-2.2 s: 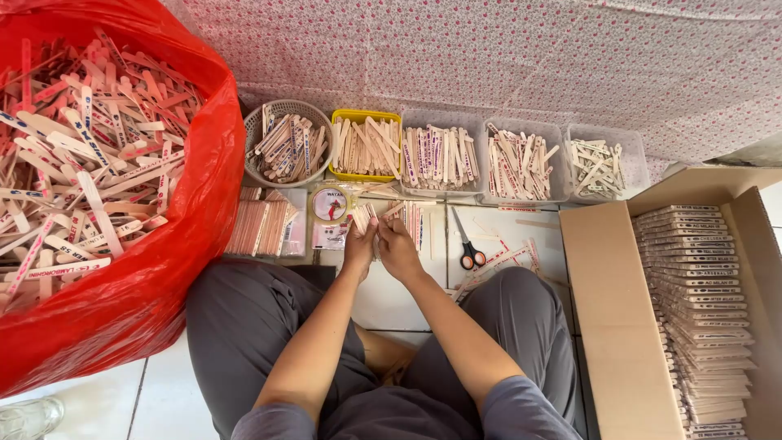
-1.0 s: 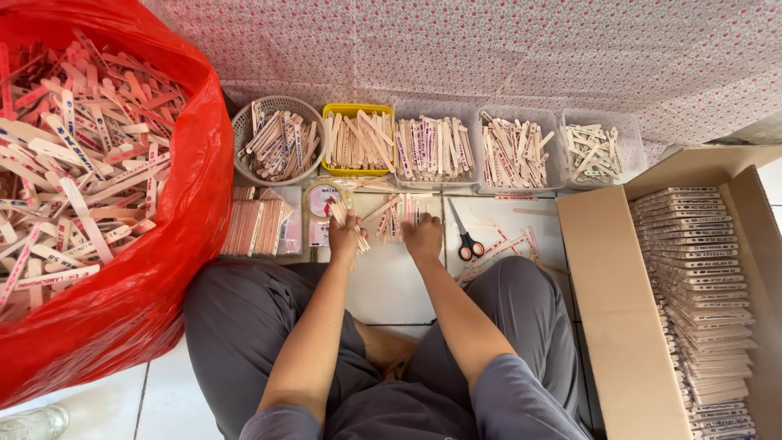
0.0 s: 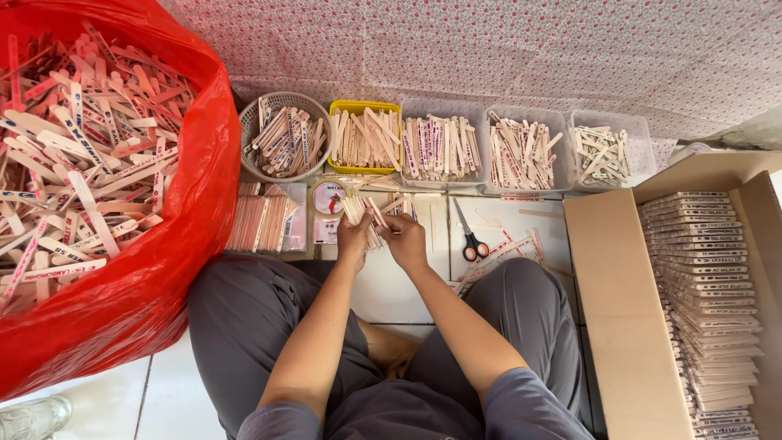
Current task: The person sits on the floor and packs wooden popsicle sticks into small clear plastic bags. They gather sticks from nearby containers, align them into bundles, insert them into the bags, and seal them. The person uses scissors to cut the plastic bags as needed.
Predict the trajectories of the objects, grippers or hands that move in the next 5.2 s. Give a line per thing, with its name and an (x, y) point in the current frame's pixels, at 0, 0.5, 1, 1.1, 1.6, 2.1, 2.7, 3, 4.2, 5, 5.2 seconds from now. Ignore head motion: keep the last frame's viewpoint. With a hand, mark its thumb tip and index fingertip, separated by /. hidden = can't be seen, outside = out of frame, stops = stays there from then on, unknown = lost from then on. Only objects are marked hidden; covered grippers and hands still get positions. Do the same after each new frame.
bundle of wooden popsicle sticks: (359, 218) (359, 217) (357, 217) (355, 215) (357, 215) (383, 226) hidden hidden (382, 232) (370, 196) (392, 194)
left hand: (370, 207)/(364, 203) (370, 207)/(363, 205) (374, 209)/(367, 206) (370, 207)/(363, 203) (373, 205)/(365, 199) (402, 226)/(396, 216) (393, 244)/(395, 241) (393, 246)/(394, 241) (396, 253)/(396, 255) (380, 187)/(387, 186) (405, 184)/(411, 184)
right hand: (380, 228)/(382, 215) (387, 224)/(385, 213) (377, 228)/(377, 213) (374, 230)/(376, 212) (369, 235)/(371, 211) (379, 227)/(397, 181) (375, 226)/(380, 225) (373, 218)/(386, 204) (378, 232)/(385, 232) (399, 202)/(396, 198) (416, 199)/(411, 198)

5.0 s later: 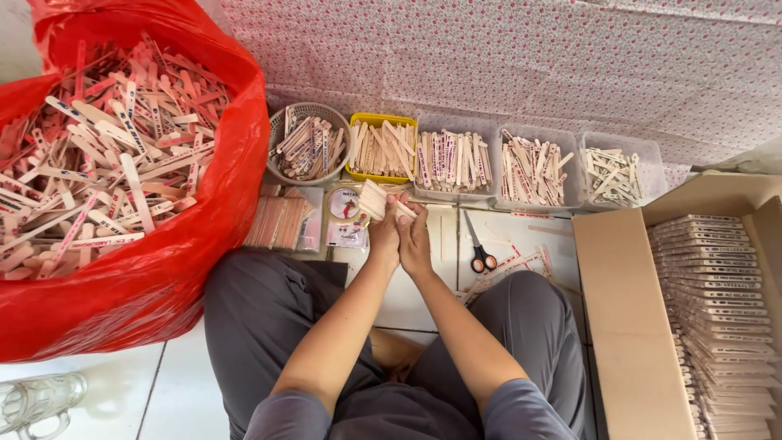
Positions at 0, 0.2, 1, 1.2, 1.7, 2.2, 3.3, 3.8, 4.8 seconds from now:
bundle of wooden popsicle sticks: (382, 203) (403, 203) (417, 207) (419, 208) (414, 205) (417, 206) (453, 192) (454, 193) (437, 200)
small clear plastic bag: hidden hidden hidden hidden hidden hidden (351, 229) (350, 208) (376, 204)
left hand: (392, 195)/(399, 195) (416, 193)/(422, 194) (390, 182)/(403, 182) (395, 182)/(409, 183) (383, 179)/(403, 179) (389, 178)/(407, 183) (355, 229)/(357, 226) (340, 197)/(341, 197) (375, 207)/(364, 193)
right hand: (409, 210)/(407, 207) (426, 208)/(421, 207) (450, 203)/(443, 196) (449, 202)/(439, 202) (447, 201)/(433, 196) (444, 201)/(439, 200) (474, 189)/(470, 195) (476, 190)/(473, 196) (457, 195)/(456, 200)

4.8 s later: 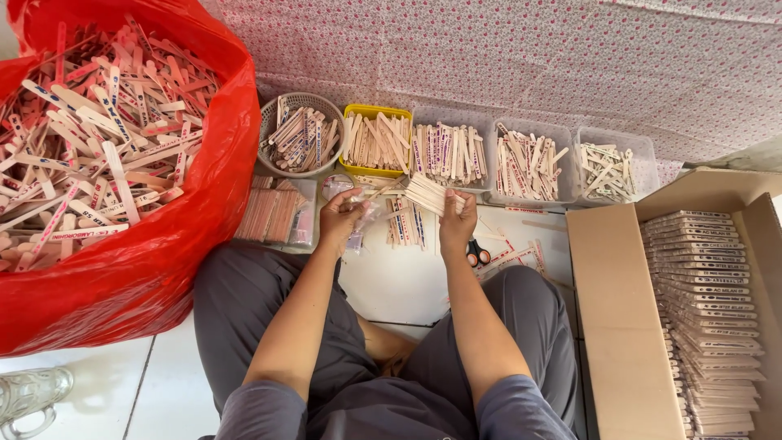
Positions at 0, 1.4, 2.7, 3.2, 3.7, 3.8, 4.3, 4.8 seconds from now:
bundle of wooden popsicle sticks: (431, 196) (415, 207) (410, 206) (405, 207) (399, 208) (396, 210) (401, 209) (407, 207)
left hand: (368, 202)/(357, 188) (363, 198)/(365, 192) (360, 199)/(363, 206) (373, 202)/(369, 201) (362, 200)/(352, 200) (362, 200)/(352, 201) (366, 198)/(366, 207) (369, 199)/(364, 204)
right hand: (451, 191)/(450, 196) (433, 197)/(434, 199) (423, 208)/(429, 205) (421, 208)/(427, 206) (418, 209)/(421, 208) (413, 212)/(416, 211) (416, 210)/(422, 208) (429, 207)/(430, 208)

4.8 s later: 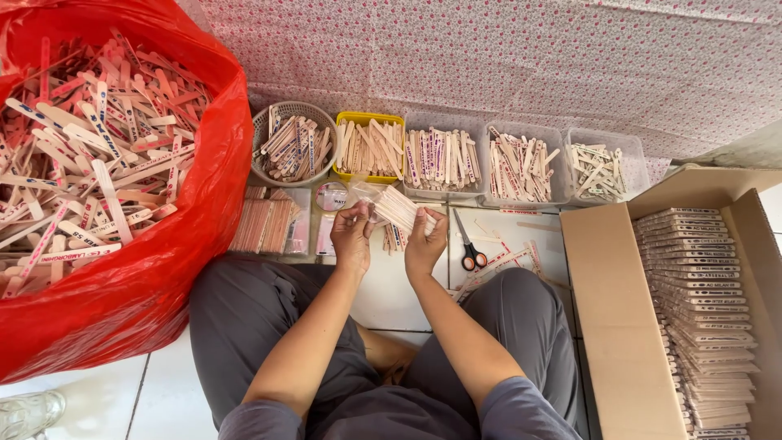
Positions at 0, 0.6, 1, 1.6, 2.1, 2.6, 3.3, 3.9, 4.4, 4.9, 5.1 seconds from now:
bundle of wooden popsicle sticks: (402, 211) (404, 208) (405, 208) (409, 206) (405, 207) (399, 212) (387, 217) (386, 213) (393, 218) (410, 208) (401, 210)
small clear plastic bag: (365, 198) (355, 200) (345, 197) (347, 200) (352, 202) (354, 203) (352, 201) (356, 199) (358, 199) (366, 203) (369, 201)
left hand: (364, 204)/(359, 209) (375, 209)/(366, 194) (366, 206)/(362, 190) (378, 211)/(373, 197) (386, 211)/(374, 201) (373, 207)/(369, 202) (365, 203)/(361, 200) (361, 199)/(358, 198) (360, 200)/(357, 198) (384, 211)/(380, 207) (372, 204)/(376, 201)
right hand: (424, 211)/(425, 211) (423, 208)/(426, 207) (425, 209)/(427, 208) (432, 205)/(430, 208) (423, 209)/(427, 208) (412, 213)/(417, 211) (395, 222)/(403, 219) (400, 217)/(409, 216) (411, 210)/(415, 208) (426, 203)/(428, 202) (417, 207)/(421, 204)

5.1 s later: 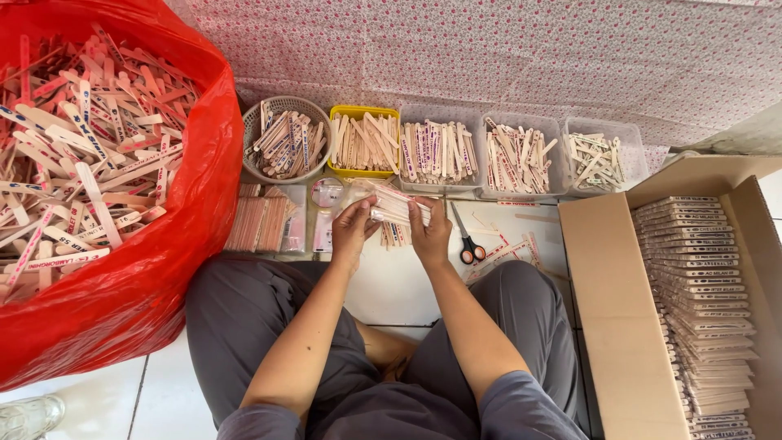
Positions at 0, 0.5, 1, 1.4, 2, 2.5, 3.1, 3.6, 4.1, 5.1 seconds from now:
bundle of wooden popsicle sticks: (397, 207) (390, 210) (391, 204) (359, 218) (355, 205) (315, 185) (323, 201) stops
small clear plastic bag: (364, 198) (368, 201) (374, 199) (345, 211) (356, 207) (317, 188) (322, 201) stops
few printed popsicle sticks: hidden hidden hidden (409, 216) (409, 216) (408, 212) (405, 202) (410, 195) (401, 192) (413, 187)
left hand: (367, 201)/(372, 198) (382, 214)/(368, 185) (347, 203)/(374, 212) (346, 199)/(345, 198) (378, 201)/(376, 198) (338, 177)/(332, 186) (342, 188)/(340, 196) stops
right hand: (414, 203)/(417, 200) (408, 205)/(407, 205) (422, 202)/(417, 203) (367, 225)/(368, 212) (382, 229)/(377, 210) (404, 226)/(417, 217) (409, 217)/(404, 212) (411, 205)/(400, 204) (413, 198)/(399, 211) (413, 198)/(404, 196)

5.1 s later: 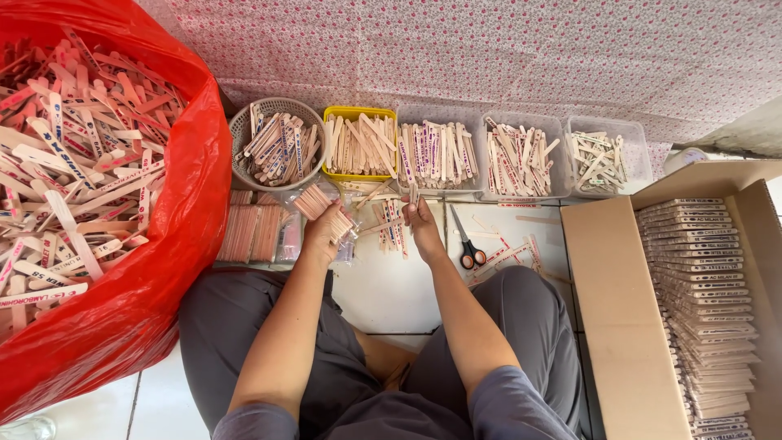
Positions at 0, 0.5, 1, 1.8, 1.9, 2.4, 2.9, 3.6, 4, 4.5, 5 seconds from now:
bundle of wooden popsicle sticks: (324, 210) (323, 209) (322, 209) (322, 210) (322, 210) (321, 210) (323, 210) (320, 210) (333, 216) (343, 219) (349, 218)
small clear plastic bag: (324, 210) (323, 209) (322, 209) (322, 210) (322, 210) (321, 210) (323, 210) (322, 212) (336, 218) (345, 222) (352, 220)
few printed popsicle sticks: (413, 196) (416, 200) (415, 206) (414, 214) (415, 212) (414, 202) (416, 203) (369, 243) (374, 227) (379, 243) (376, 231)
left hand: (341, 200)/(337, 204) (340, 200)/(336, 204) (340, 200)/(336, 203) (338, 201)/(335, 205) (339, 201)/(334, 204) (338, 200)/(334, 204) (340, 200)/(335, 203) (336, 198)/(335, 199) (351, 203)/(348, 204) (369, 216)/(352, 210) (374, 214)/(359, 211)
right hand: (412, 204)/(402, 202) (408, 203)/(404, 199) (410, 207)/(403, 204) (426, 203)/(411, 223) (429, 201)/(406, 215) (412, 204)/(406, 211) (410, 204)/(407, 211) (377, 253)/(378, 253) (377, 235)/(381, 229) (382, 258)/(379, 208) (380, 252)/(382, 216)

